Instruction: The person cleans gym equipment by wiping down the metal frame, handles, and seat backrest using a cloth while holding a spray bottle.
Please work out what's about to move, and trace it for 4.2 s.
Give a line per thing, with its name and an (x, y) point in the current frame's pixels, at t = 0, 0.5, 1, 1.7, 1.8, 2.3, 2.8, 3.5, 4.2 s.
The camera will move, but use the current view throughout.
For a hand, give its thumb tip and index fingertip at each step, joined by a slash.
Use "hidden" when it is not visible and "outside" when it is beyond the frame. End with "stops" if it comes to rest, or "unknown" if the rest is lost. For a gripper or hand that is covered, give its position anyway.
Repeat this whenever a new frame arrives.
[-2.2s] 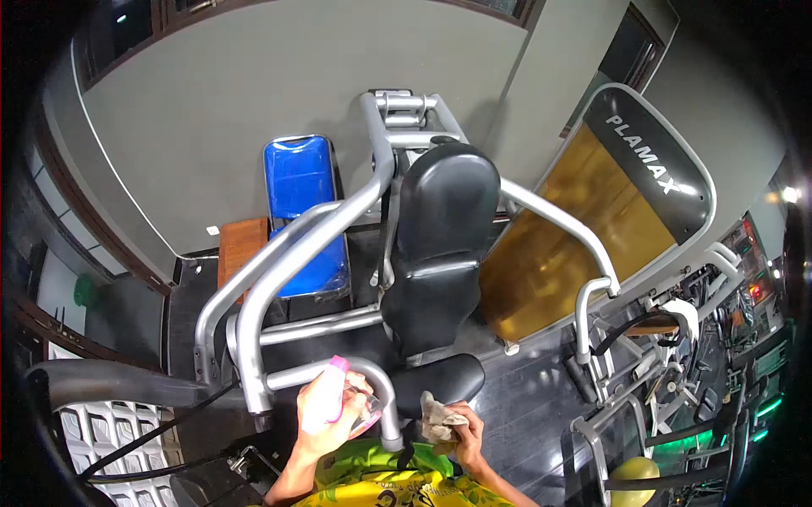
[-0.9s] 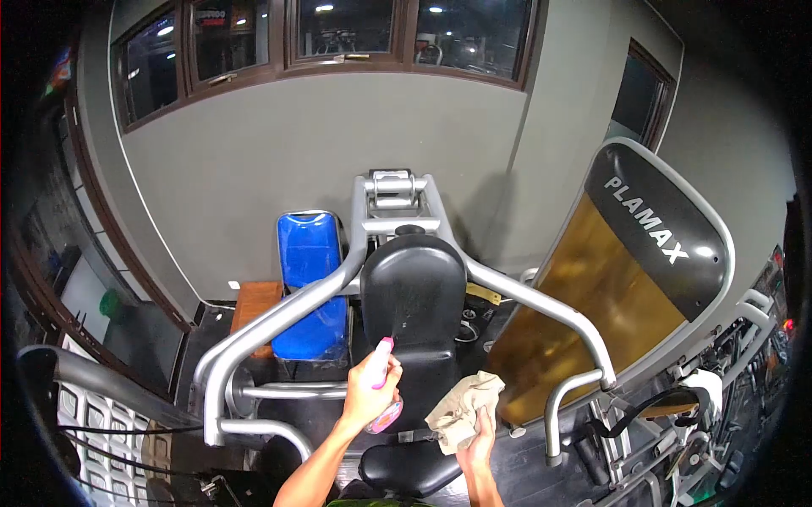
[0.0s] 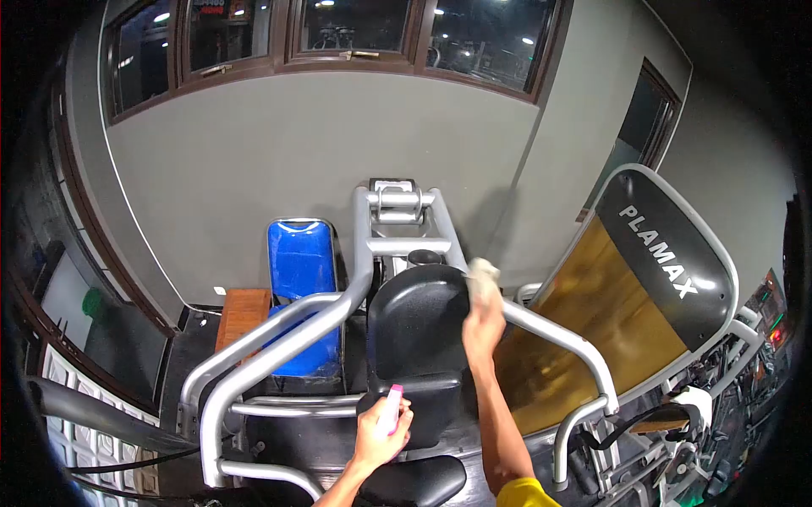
pink spray bottle: (388, 418) (380, 421) (372, 420) (358, 419) (358, 418) (374, 437) (404, 452) (358, 465) (368, 443)
beige cleaning cloth: (482, 279) (400, 280) (483, 293) (389, 288) (395, 280) (452, 271) (466, 369) (383, 395) (367, 399)
left hand: (411, 412)/(408, 406) (400, 418)/(399, 409) (391, 416)/(388, 408) (374, 410)/(371, 403) (376, 411)/(373, 405) (394, 432)/(392, 424) (423, 447)/(421, 438) (379, 459)/(375, 449) (390, 440)/(386, 431)
right hand: (478, 294)/(481, 276) (402, 302)/(384, 294) (491, 293)/(489, 283) (374, 297)/(365, 295) (390, 284)/(379, 284) (472, 284)/(459, 268) (469, 368)/(472, 361) (391, 387)/(390, 381) (373, 395)/(365, 385)

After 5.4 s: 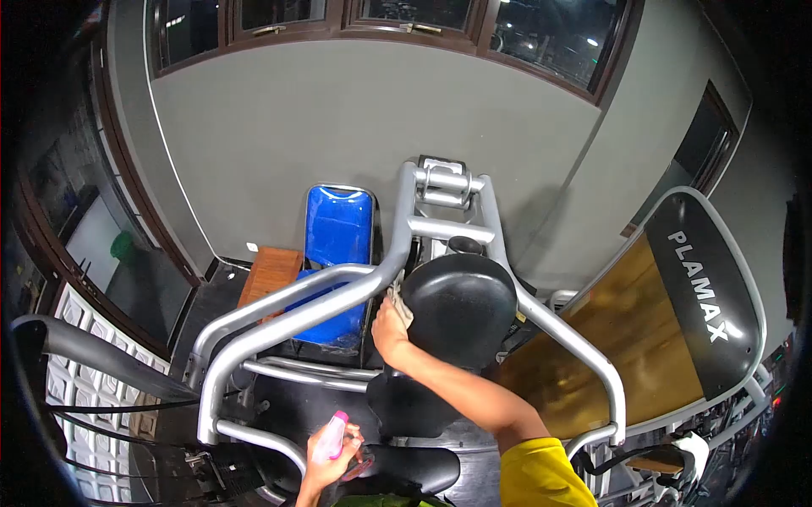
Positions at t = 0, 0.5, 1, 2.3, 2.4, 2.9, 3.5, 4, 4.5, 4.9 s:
pink spray bottle: (335, 442) (347, 439) (372, 446) (387, 453) (386, 453) (392, 448) (387, 446) (392, 452) (393, 454) (383, 459)
beige cleaning cloth: (398, 308) (388, 347) (411, 400) (482, 299) (437, 299) (504, 307) (440, 322) (432, 322) (497, 341) (409, 333)
left hand: (358, 440)/(355, 430) (369, 436)/(366, 428) (393, 444)/(393, 436) (407, 452)/(406, 440) (404, 452)/(404, 441) (411, 447)/(411, 438) (407, 443)/(405, 435) (410, 450)/(409, 443) (414, 450)/(415, 445) (405, 454)/(404, 449)
right hand: (381, 329)/(385, 318) (382, 365)/(384, 358) (424, 397)/(409, 387) (473, 322)/(468, 297) (426, 322)/(412, 299) (505, 330)/(492, 313) (432, 347)/(415, 327) (428, 345)/(413, 324) (497, 358)/(480, 346) (399, 351)/(383, 334)

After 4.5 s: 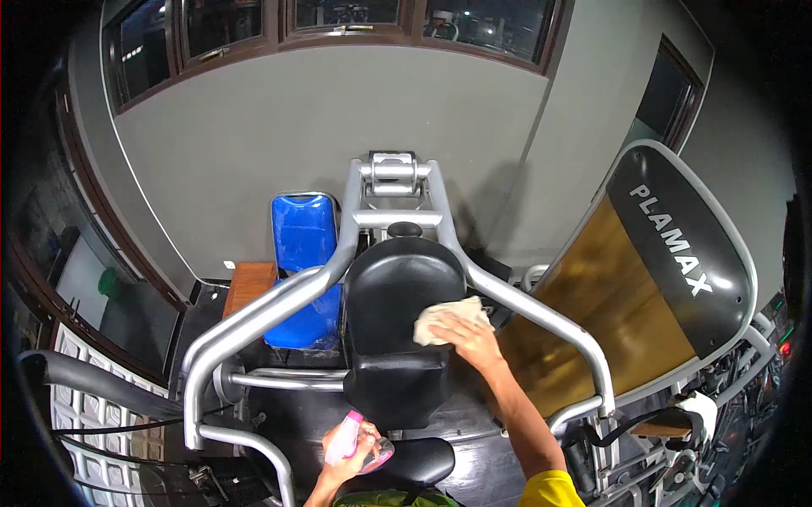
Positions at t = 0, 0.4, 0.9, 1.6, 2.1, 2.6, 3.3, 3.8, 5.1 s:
pink spray bottle: (350, 441) (341, 446) (339, 449) (364, 439) (352, 448) (338, 456) (345, 449) stops
beige cleaning cloth: (450, 321) (360, 322) (423, 325) (477, 323) (377, 347) (377, 355) (398, 358) (398, 354) (432, 354)
left hand: (371, 436)/(371, 431) (362, 440)/(362, 436) (361, 443)/(359, 438) (383, 433)/(383, 423) (371, 443)/(369, 434) (355, 453)/(353, 443) (363, 447)/(362, 438) stops
right hand: (455, 338)/(432, 328) (353, 341)/(334, 326) (428, 339)/(407, 335) (483, 322)/(484, 308) (376, 364)/(356, 347) (394, 348)/(392, 332) (398, 372)/(381, 357) (411, 339)/(409, 327) (438, 363)/(438, 352)

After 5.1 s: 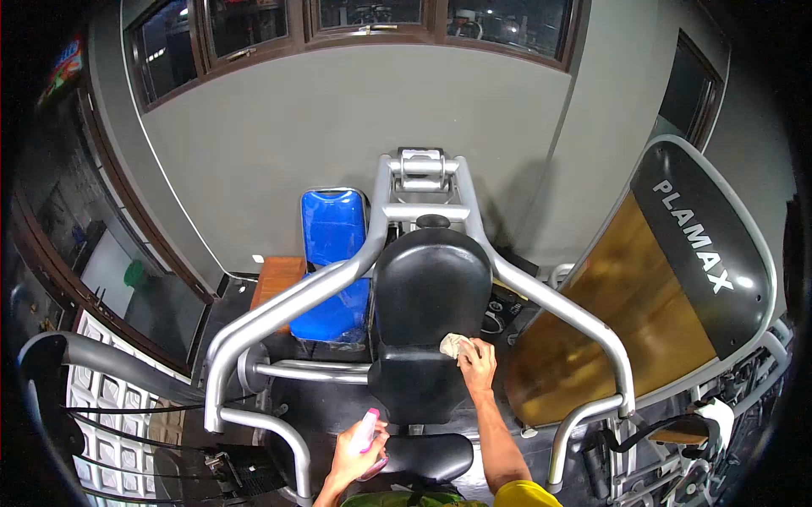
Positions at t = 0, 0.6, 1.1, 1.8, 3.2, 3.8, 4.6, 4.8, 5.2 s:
pink spray bottle: (367, 439) (379, 442) (375, 441) (388, 440) (388, 435) (387, 432) (363, 428) (360, 430) (353, 423)
beige cleaning cloth: (457, 346) (477, 286) (475, 348) (492, 313) (391, 287) (467, 345) (453, 355) (410, 359) (418, 360)
left hand: (385, 436)/(384, 427) (400, 441)/(398, 432) (393, 439)/(393, 429) (407, 439)/(405, 429) (407, 434)/(404, 424) (407, 428)/(404, 419) (383, 428)/(383, 416) (379, 430)/(379, 421) (372, 424)/(373, 413)
right hand: (463, 355)/(462, 344) (480, 303)/(489, 286) (470, 351)/(477, 350) (485, 327)/(489, 320) (388, 306)/(377, 292) (473, 363)/(464, 354) (465, 349)/(466, 345) (407, 354)/(403, 352) (439, 353)/(433, 344)

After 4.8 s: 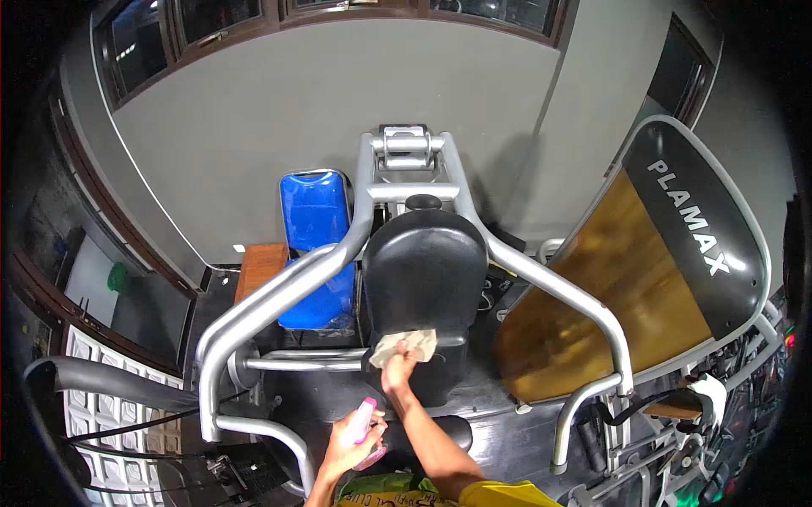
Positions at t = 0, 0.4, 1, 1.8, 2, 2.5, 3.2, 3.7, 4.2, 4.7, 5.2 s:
pink spray bottle: (363, 428) (355, 422) (369, 431) (387, 435) (400, 421) (390, 411) (378, 420) (368, 426) (372, 433) (404, 470) (407, 498)
beige cleaning cloth: (405, 346) (413, 347) (465, 327) (435, 296) (437, 277) (440, 278) (432, 297) (415, 344) (471, 400) (509, 443) (503, 459)
left hand: (382, 427)/(381, 417) (375, 421)/(374, 410) (387, 431)/(386, 418) (405, 434)/(406, 424) (420, 419)/(421, 406) (410, 408)/(409, 397) (395, 416)/(393, 405) (386, 422)/(385, 413) (389, 426)/(388, 422) (416, 462)/(414, 460) (417, 489)/(418, 489)
right hand: (401, 341)/(397, 340) (434, 338)/(427, 329) (435, 334)/(436, 329) (459, 263)/(453, 257) (463, 241)/(462, 229) (440, 284)/(432, 266) (443, 316)/(434, 293) (422, 360)/(403, 347) (476, 400)/(482, 384) (513, 443)/(517, 431) (509, 459)/(517, 445)

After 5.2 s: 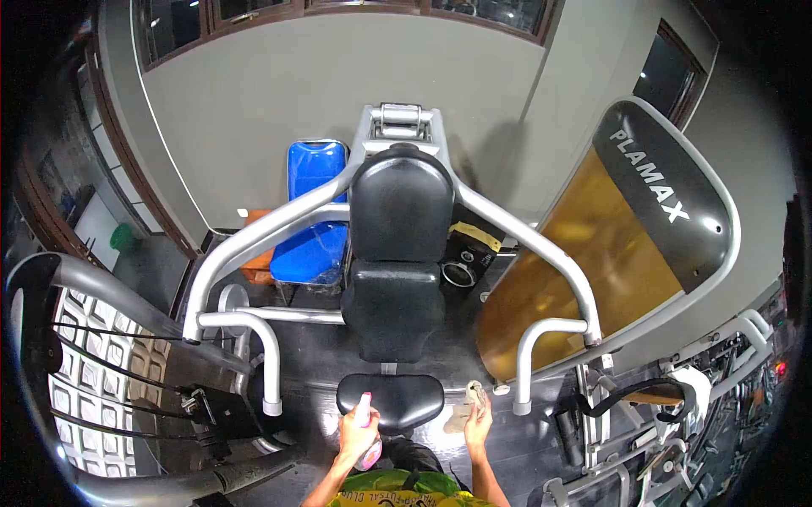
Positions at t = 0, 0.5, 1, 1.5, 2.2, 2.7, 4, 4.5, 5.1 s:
pink spray bottle: (364, 423) (353, 425) (357, 399) (355, 379) (354, 372) (368, 370) (329, 388) (346, 382) (335, 382)
beige cleaning cloth: (468, 404) (449, 430) (439, 380) (374, 270) (429, 276) (386, 266) (445, 295) (438, 278) (352, 264)
left hand: (376, 415)/(376, 415) (368, 414)/(362, 412) (374, 392)/(370, 386) (372, 376)/(369, 370) (371, 368)/(369, 362) (384, 368)/(381, 361) (348, 387)/(346, 384) (361, 393)/(361, 371) (347, 386)/(351, 370)
right hand: (474, 405)/(483, 392) (454, 429)/(462, 415) (451, 374)/(458, 363) (377, 278)/(368, 264) (439, 281)/(434, 266) (383, 275)/(375, 261) (447, 301)/(448, 287) (445, 284)/(442, 265) (361, 283)/(349, 267)

